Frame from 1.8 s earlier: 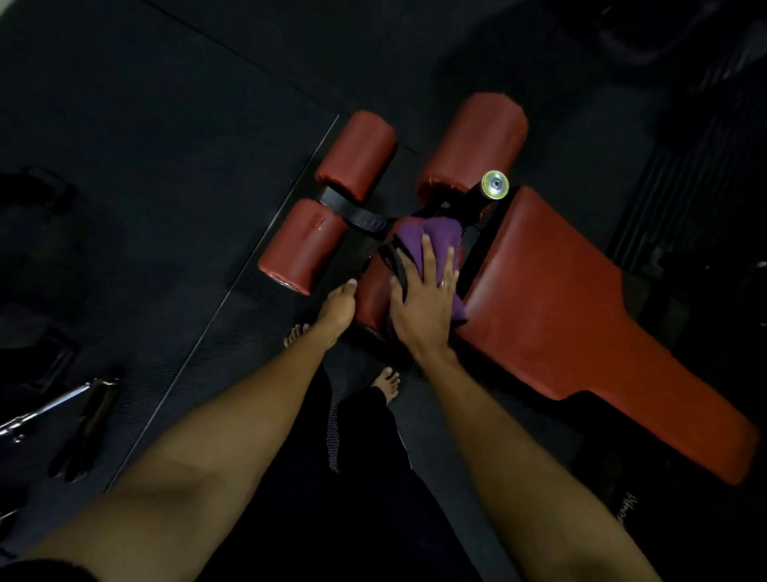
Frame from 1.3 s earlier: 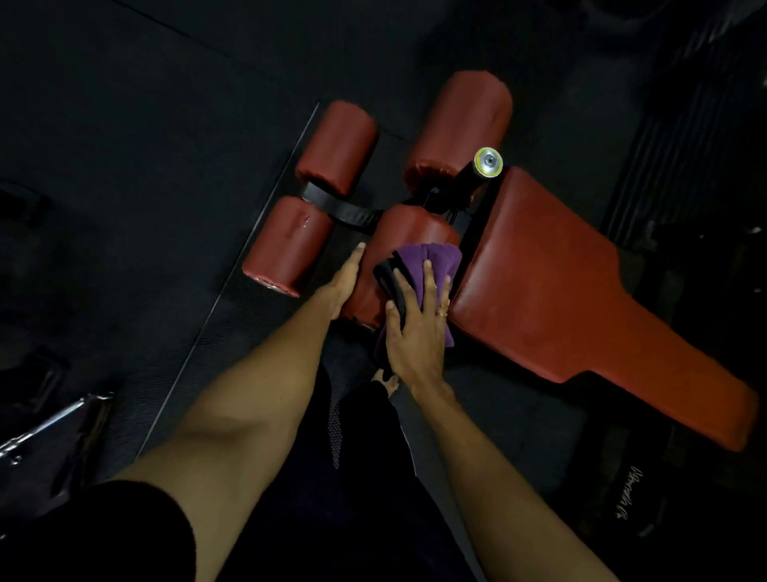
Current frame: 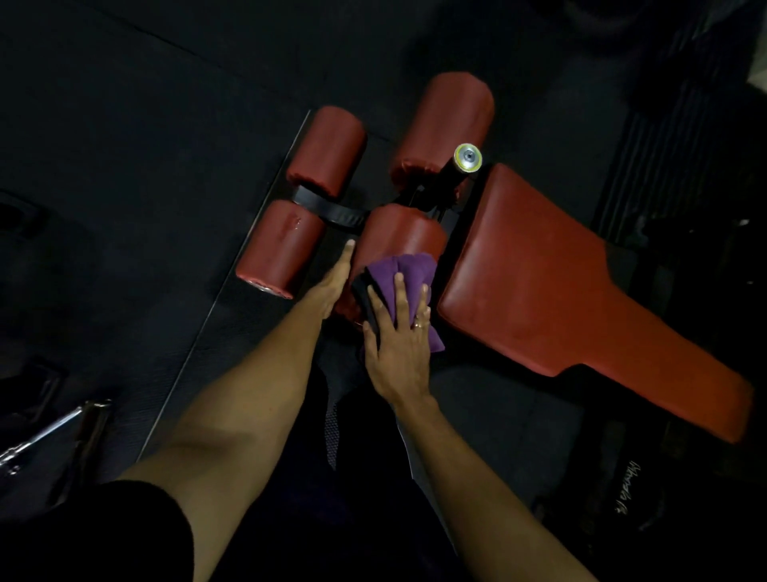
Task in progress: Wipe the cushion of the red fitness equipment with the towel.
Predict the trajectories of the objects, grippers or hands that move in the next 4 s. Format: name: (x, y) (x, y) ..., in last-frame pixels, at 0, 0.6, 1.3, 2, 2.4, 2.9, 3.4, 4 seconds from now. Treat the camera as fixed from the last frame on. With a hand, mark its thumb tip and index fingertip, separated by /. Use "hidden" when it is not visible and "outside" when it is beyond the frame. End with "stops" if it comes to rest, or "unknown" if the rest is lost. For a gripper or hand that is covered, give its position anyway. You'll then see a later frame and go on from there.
purple and black towel: (400, 292) (411, 233) (385, 230) (345, 273) (299, 264) (288, 254) (288, 230) (285, 269)
left hand: (356, 241)/(370, 268) (339, 261)/(349, 280) (320, 289)/(327, 291) (283, 266)/(292, 273) (254, 244)/(265, 252) (260, 221)/(269, 228) (262, 227)/(266, 221) (257, 224)/(270, 245)
right hand: (369, 322)/(377, 287) (389, 252)/(392, 221) (345, 258)/(352, 242) (327, 300)/(312, 273) (293, 266)/(277, 235) (284, 241)/(299, 221) (261, 234)/(287, 213) (275, 270)/(301, 257)

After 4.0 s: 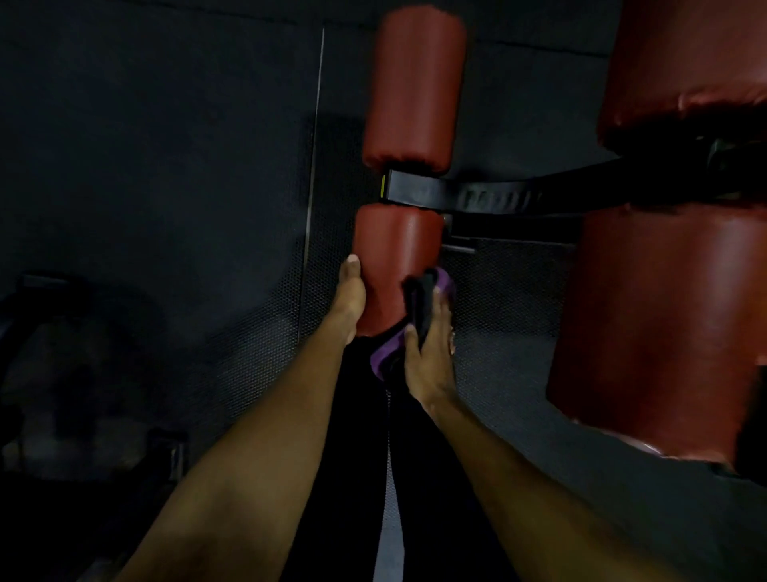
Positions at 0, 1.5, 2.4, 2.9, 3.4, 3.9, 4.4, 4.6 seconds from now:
purple and black towel: (417, 314) (416, 294) (431, 240) (421, 297) (431, 290) (424, 241) (423, 299) (424, 250)
left hand: (347, 252)/(361, 265) (346, 264)/(367, 275) (390, 276)/(368, 279) (340, 267)/(376, 286) (345, 274)/(363, 286) (380, 289)/(358, 290) (349, 275)/(363, 290) (380, 288)/(356, 291)
right hand: (405, 320)/(430, 287) (374, 329)/(394, 277) (408, 267)/(415, 221) (397, 327)/(399, 283) (415, 290)/(434, 253) (404, 270)/(406, 226) (402, 337)/(401, 289) (410, 283)/(407, 236)

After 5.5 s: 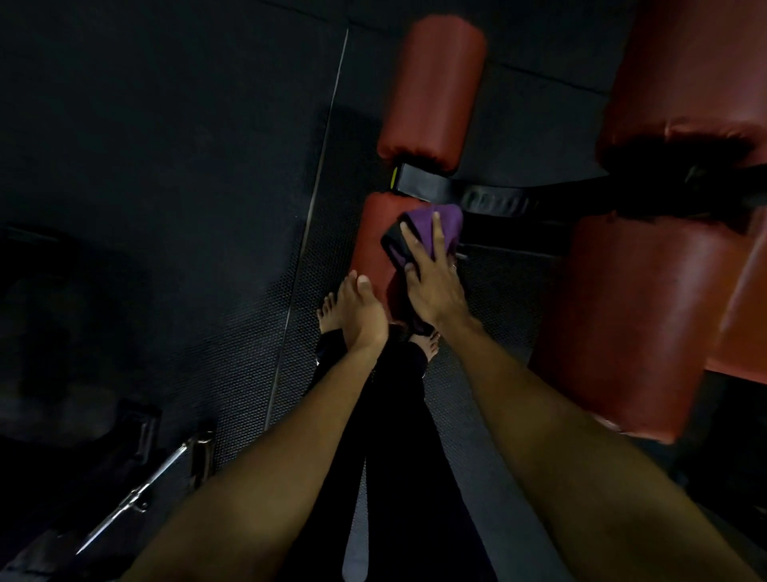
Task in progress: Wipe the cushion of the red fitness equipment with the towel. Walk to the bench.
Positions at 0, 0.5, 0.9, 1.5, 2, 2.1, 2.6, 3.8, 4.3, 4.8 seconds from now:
purple and black towel: (425, 244) (427, 285) (419, 311) (397, 317) outside outside outside outside outside outside
left hand: (354, 276)/(352, 274) (343, 279)/(344, 278) (326, 273)/(324, 258) (223, 359)/(213, 326) outside outside outside outside outside outside
right hand: (407, 262)/(409, 220) (424, 286)/(436, 246) (398, 302)/(403, 247) (340, 339)/(287, 292) outside outside outside outside outside outside

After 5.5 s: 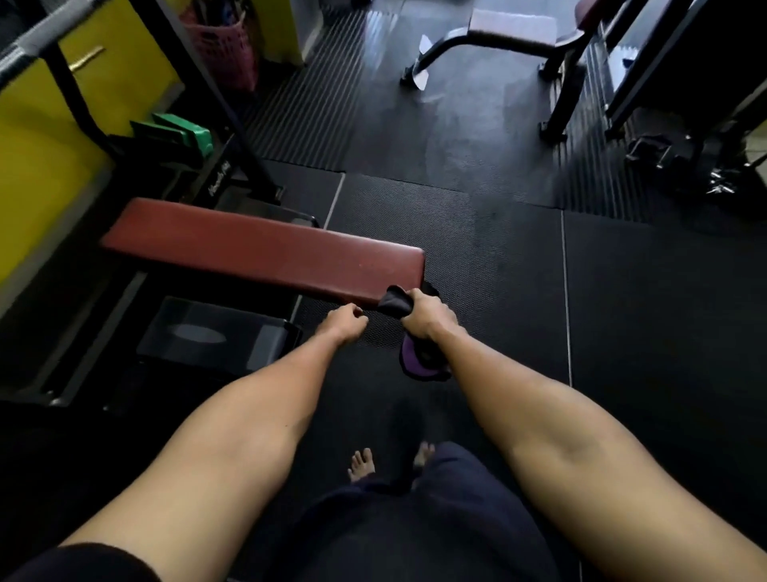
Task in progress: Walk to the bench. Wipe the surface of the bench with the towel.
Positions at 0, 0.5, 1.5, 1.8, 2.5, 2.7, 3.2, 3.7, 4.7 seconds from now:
purple and black towel: (416, 334) (406, 257) (407, 256) (399, 254) (395, 251) (410, 266) (402, 284) (381, 284) (388, 298)
left hand: (365, 319)/(359, 314) (376, 270)/(370, 271) (367, 251)/(366, 237) (366, 251)/(365, 238) (366, 250)/(365, 237) (367, 249)/(366, 236) (364, 258)/(366, 244) (359, 267)/(364, 253) (360, 268)/(364, 253)
right hand: (406, 319)/(408, 300) (404, 250)/(406, 234) (394, 249)/(403, 246) (379, 243)/(388, 246) (380, 264)/(385, 248) (401, 268)/(414, 253) (381, 294)/(391, 275) (358, 288)/(373, 272) (385, 285)/(407, 304)

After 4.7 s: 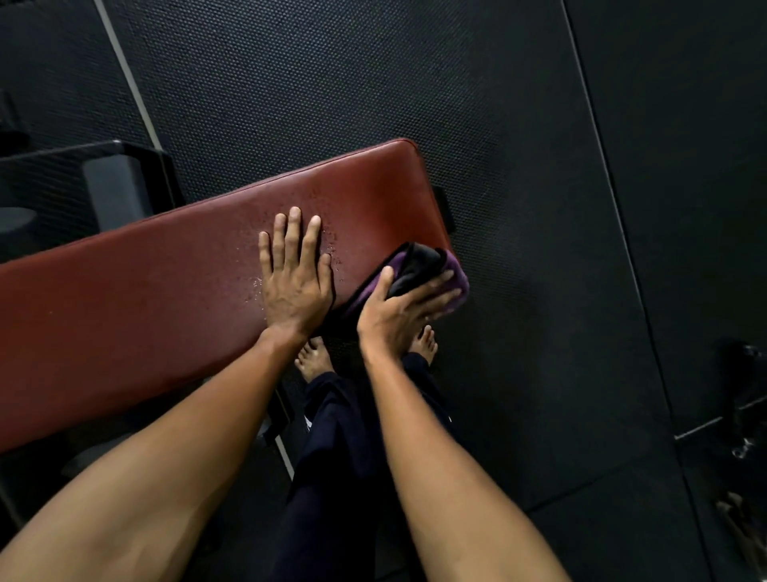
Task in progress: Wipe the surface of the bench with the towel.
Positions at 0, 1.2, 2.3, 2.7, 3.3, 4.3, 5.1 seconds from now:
purple and black towel: (407, 282) (316, 237) (248, 218) (353, 180) (330, 189) (285, 287) (337, 282)
left hand: (320, 253)/(306, 218) (254, 256)/(232, 220) (205, 248)/(172, 219) (208, 249)/(171, 216) (209, 249)/(172, 216) (193, 302)/(170, 269) (169, 314)/(140, 281)
right hand: (390, 264)/(443, 271) (286, 268)/(285, 219) (194, 214)/(207, 190) (318, 177)/(332, 151) (300, 192)/(312, 155) (277, 334)/(259, 286) (343, 332)/(321, 275)

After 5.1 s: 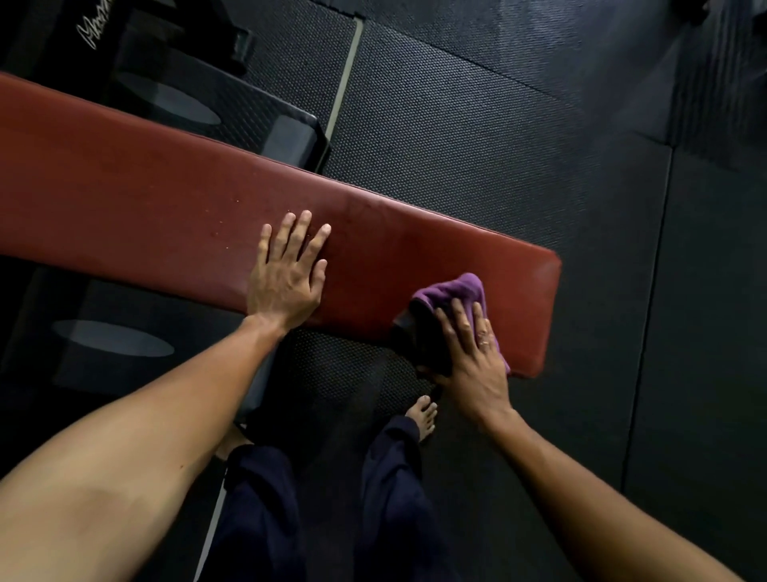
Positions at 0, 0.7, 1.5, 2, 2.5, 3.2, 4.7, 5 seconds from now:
purple and black towel: (451, 322) (389, 313) (368, 241) (348, 241) (379, 217) (397, 222) (286, 234) (320, 258)
left hand: (318, 261)/(319, 224) (312, 262)/(318, 223) (305, 256)/(301, 217) (247, 212)/(239, 178) (244, 197)/(235, 157) (241, 199)/(234, 156) (200, 237)/(203, 201) (190, 224)/(188, 183)
right hand: (425, 364)/(445, 308) (351, 333)/(365, 286) (340, 261)/(340, 212) (315, 278)/(313, 225) (339, 223)/(359, 178) (365, 183)/(385, 198) (241, 239)/(258, 198) (300, 266)/(321, 231)

